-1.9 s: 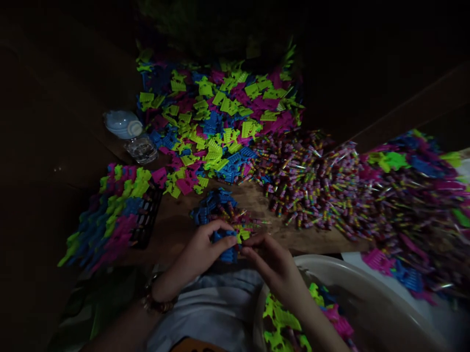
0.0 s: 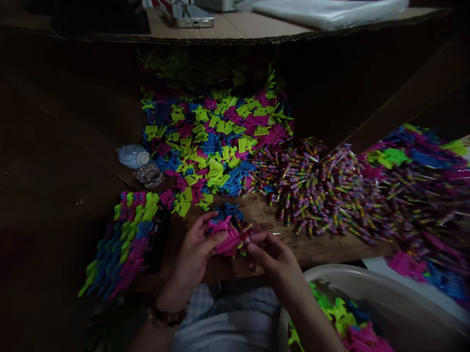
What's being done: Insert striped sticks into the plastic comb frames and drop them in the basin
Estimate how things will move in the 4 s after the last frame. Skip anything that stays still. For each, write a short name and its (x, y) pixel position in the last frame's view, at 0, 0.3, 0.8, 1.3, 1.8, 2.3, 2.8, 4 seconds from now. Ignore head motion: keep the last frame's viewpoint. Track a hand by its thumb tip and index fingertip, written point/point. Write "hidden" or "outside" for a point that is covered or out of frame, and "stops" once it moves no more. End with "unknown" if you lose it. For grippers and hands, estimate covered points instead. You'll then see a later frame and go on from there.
blue plastic comb frame: (199, 238) (199, 238) (199, 238) (199, 238) (199, 238) (203, 238) (216, 223) hidden
pink plastic comb frame: (225, 236) (231, 239) (233, 249) (237, 255) (231, 259) (242, 224) (247, 216) hidden
striped stick: (248, 241) (247, 248) (249, 257) (254, 266) (248, 270) hidden hidden hidden
bunch of comb frames fitted with sticks: (232, 219) (232, 219) (232, 219) (232, 219) (232, 219) (230, 239) (237, 238) (350, 331)
left hand: (228, 230)/(219, 214) (232, 234)/(223, 224) (239, 244)/(238, 236) (245, 255)/(240, 238) (240, 258)/(235, 243) (216, 254)/(193, 228) (241, 247)/(233, 222) (271, 266)/(269, 248)
right hand: (248, 244)/(249, 242) (250, 246)/(246, 248) (253, 254)/(251, 259) (256, 265)/(252, 267) (252, 269)/(247, 272) (248, 229)/(249, 230) (234, 236)/(231, 218) (340, 257)/(340, 251)

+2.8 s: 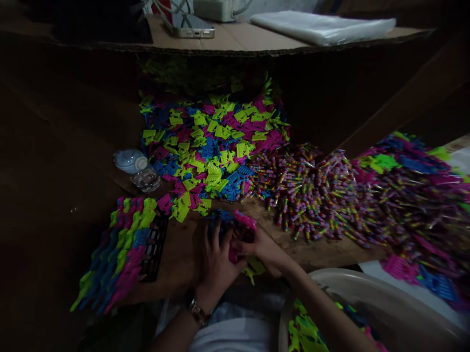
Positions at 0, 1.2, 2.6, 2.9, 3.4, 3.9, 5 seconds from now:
bunch of comb frames fitted with sticks: (236, 244) (349, 337) hidden hidden hidden hidden hidden
handful of striped sticks: hidden hidden hidden hidden (296, 183) (294, 193) (266, 228)
left hand: (240, 253)/(231, 228) (270, 272)/(267, 253) (210, 220)/(212, 217) (202, 220)/(205, 217) (204, 223)/(209, 220) (196, 212)/(194, 202) (213, 235)/(210, 222)
right hand: (233, 242)/(230, 223) (337, 262)/(337, 256) (286, 198)/(286, 189) (295, 188)/(290, 179) (289, 190)/(285, 179) (288, 191)/(292, 190) (264, 231)/(259, 228)

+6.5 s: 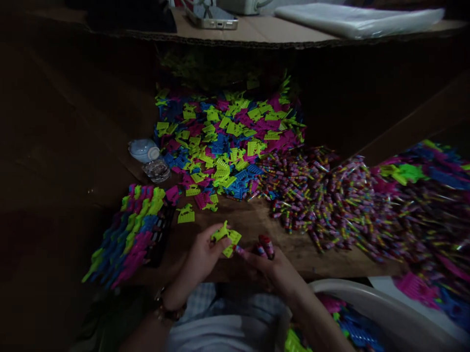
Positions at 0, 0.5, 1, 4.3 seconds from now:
yellow plastic comb frame: (228, 240) (238, 233) stops
yellow plastic comb frame: (187, 214) (190, 213) (226, 240) hidden
pink plastic comb frame: (202, 200) (202, 200) (202, 200) (228, 238)
left hand: (233, 238)/(230, 227) (191, 218)/(191, 205) (229, 237)/(222, 227) (228, 234)/(224, 229)
right hand: (242, 250)/(248, 260) (262, 249)/(252, 237) (245, 246)/(248, 256) (245, 246)/(243, 242)

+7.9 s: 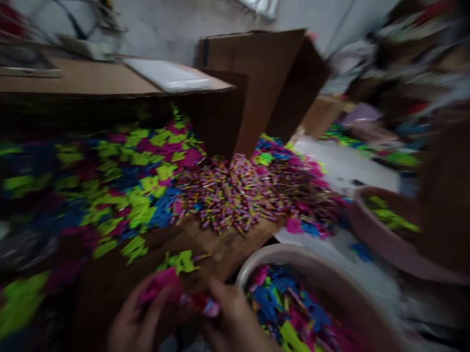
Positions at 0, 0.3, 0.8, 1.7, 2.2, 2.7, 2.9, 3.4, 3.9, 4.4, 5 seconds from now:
handful of striped sticks: (203, 305) (201, 295) (196, 300) (179, 262) (181, 263) (179, 279) (178, 282) (170, 304) (191, 264) (183, 261) (169, 281)
pink plastic comb frame: (162, 287) (150, 295) (150, 320) (161, 263) (161, 263) (161, 263) (161, 263) (161, 263) (161, 263) hidden hidden
yellow plastic comb frame: (134, 249) (134, 249) (134, 249) (135, 261) (131, 284) (124, 299) (127, 306) (118, 321) (146, 270) stops
yellow plastic comb frame: (105, 248) (105, 248) (105, 248) (105, 248) (105, 248) (105, 248) (105, 248) (105, 248) (105, 248) (96, 252) (126, 275)
left hand: (161, 293)/(156, 280) (161, 292)/(158, 280) (152, 322)/(158, 306) (135, 262)/(128, 250) (143, 281)/(140, 273) (146, 296)/(144, 283) (146, 306)/(146, 291) (139, 320)/(137, 310) (128, 265)/(125, 253) (121, 256)/(124, 253) (131, 273)/(127, 264)
right hand: (193, 313)/(181, 302) (193, 301)/(182, 298) (175, 315)/(180, 321) (171, 273)/(174, 272) (165, 276)/(167, 273) (163, 288)/(172, 302) (163, 294)/(172, 307) (168, 322)/(162, 326) (187, 268)/(183, 268) (180, 267)/(176, 252) (161, 291)/(169, 282)

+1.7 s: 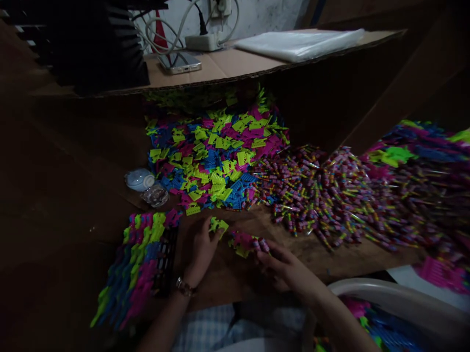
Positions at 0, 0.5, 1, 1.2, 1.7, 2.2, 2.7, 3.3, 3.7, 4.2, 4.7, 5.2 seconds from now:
handful of striped sticks: (262, 246) (269, 249) (272, 264) (269, 265) (254, 279) (269, 252) (266, 247) (256, 259) (263, 264) (267, 275) (267, 268) (264, 253)
yellow plastic comb frame: (218, 227) (227, 246) (228, 256) (232, 263) (226, 271) (248, 242) (248, 242) (248, 242) (248, 242) (248, 242) hidden hidden
yellow plastic comb frame: (193, 209) (193, 209) (193, 209) (193, 209) (193, 209) (193, 209) (193, 210) (217, 236) (231, 255) (241, 267) (242, 260) (237, 265)
pink plastic comb frame: hidden hidden hidden hidden hidden hidden hidden (207, 206) (207, 206) (207, 206) (207, 206) (213, 220)
left hand: (218, 228)/(213, 216) (234, 248)/(227, 239) (237, 261)/(233, 249) (237, 269)/(236, 257) (229, 276)/(224, 267) (215, 228)/(212, 218) (207, 219)/(209, 217) (221, 236)/(216, 228) (241, 254)/(235, 242) (248, 269)/(247, 257) (228, 238)/(228, 230) (214, 219)/(213, 213)
right hand: (256, 252)/(254, 252) (255, 254)/(253, 251) (257, 264)/(262, 280) (256, 269)/(262, 284) (253, 293)/(247, 292) (266, 255)/(259, 252) (266, 252)/(257, 235) (252, 265)/(253, 259) (253, 271)/(251, 262) (261, 281)/(256, 273) (258, 271)/(256, 271) (265, 257)/(258, 246)

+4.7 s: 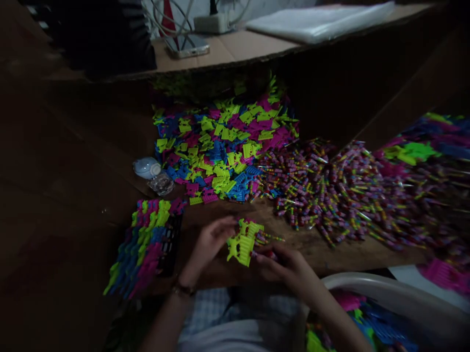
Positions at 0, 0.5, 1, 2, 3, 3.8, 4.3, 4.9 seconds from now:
handful of striped sticks: (266, 255) (263, 241) (250, 250) (256, 259) hidden hidden hidden hidden
yellow plastic comb frame: (242, 245) (234, 252) stops
pink plastic comb frame: (210, 196) (216, 209) (233, 242) (240, 249) (233, 235) stops
pink plastic comb frame: hidden hidden (189, 189) (189, 189) (199, 198) (237, 243) (235, 244) (233, 241)
striped stick: hidden hidden hidden hidden (294, 211) (257, 244) (255, 247) (248, 246)
left hand: (230, 226)/(230, 218) (217, 208)/(216, 202) (238, 238)/(236, 224) (247, 246)/(247, 235) (205, 206)/(203, 199) (244, 246)/(240, 228) (241, 240)/(242, 232) (238, 236)/(238, 232)
right hand: (256, 257)/(255, 258) (264, 245)/(258, 234) (252, 249)/(249, 246) (258, 257)/(255, 262) (298, 215)/(298, 210) (258, 242)/(256, 242) (259, 243)/(255, 246) (249, 243)/(248, 248)

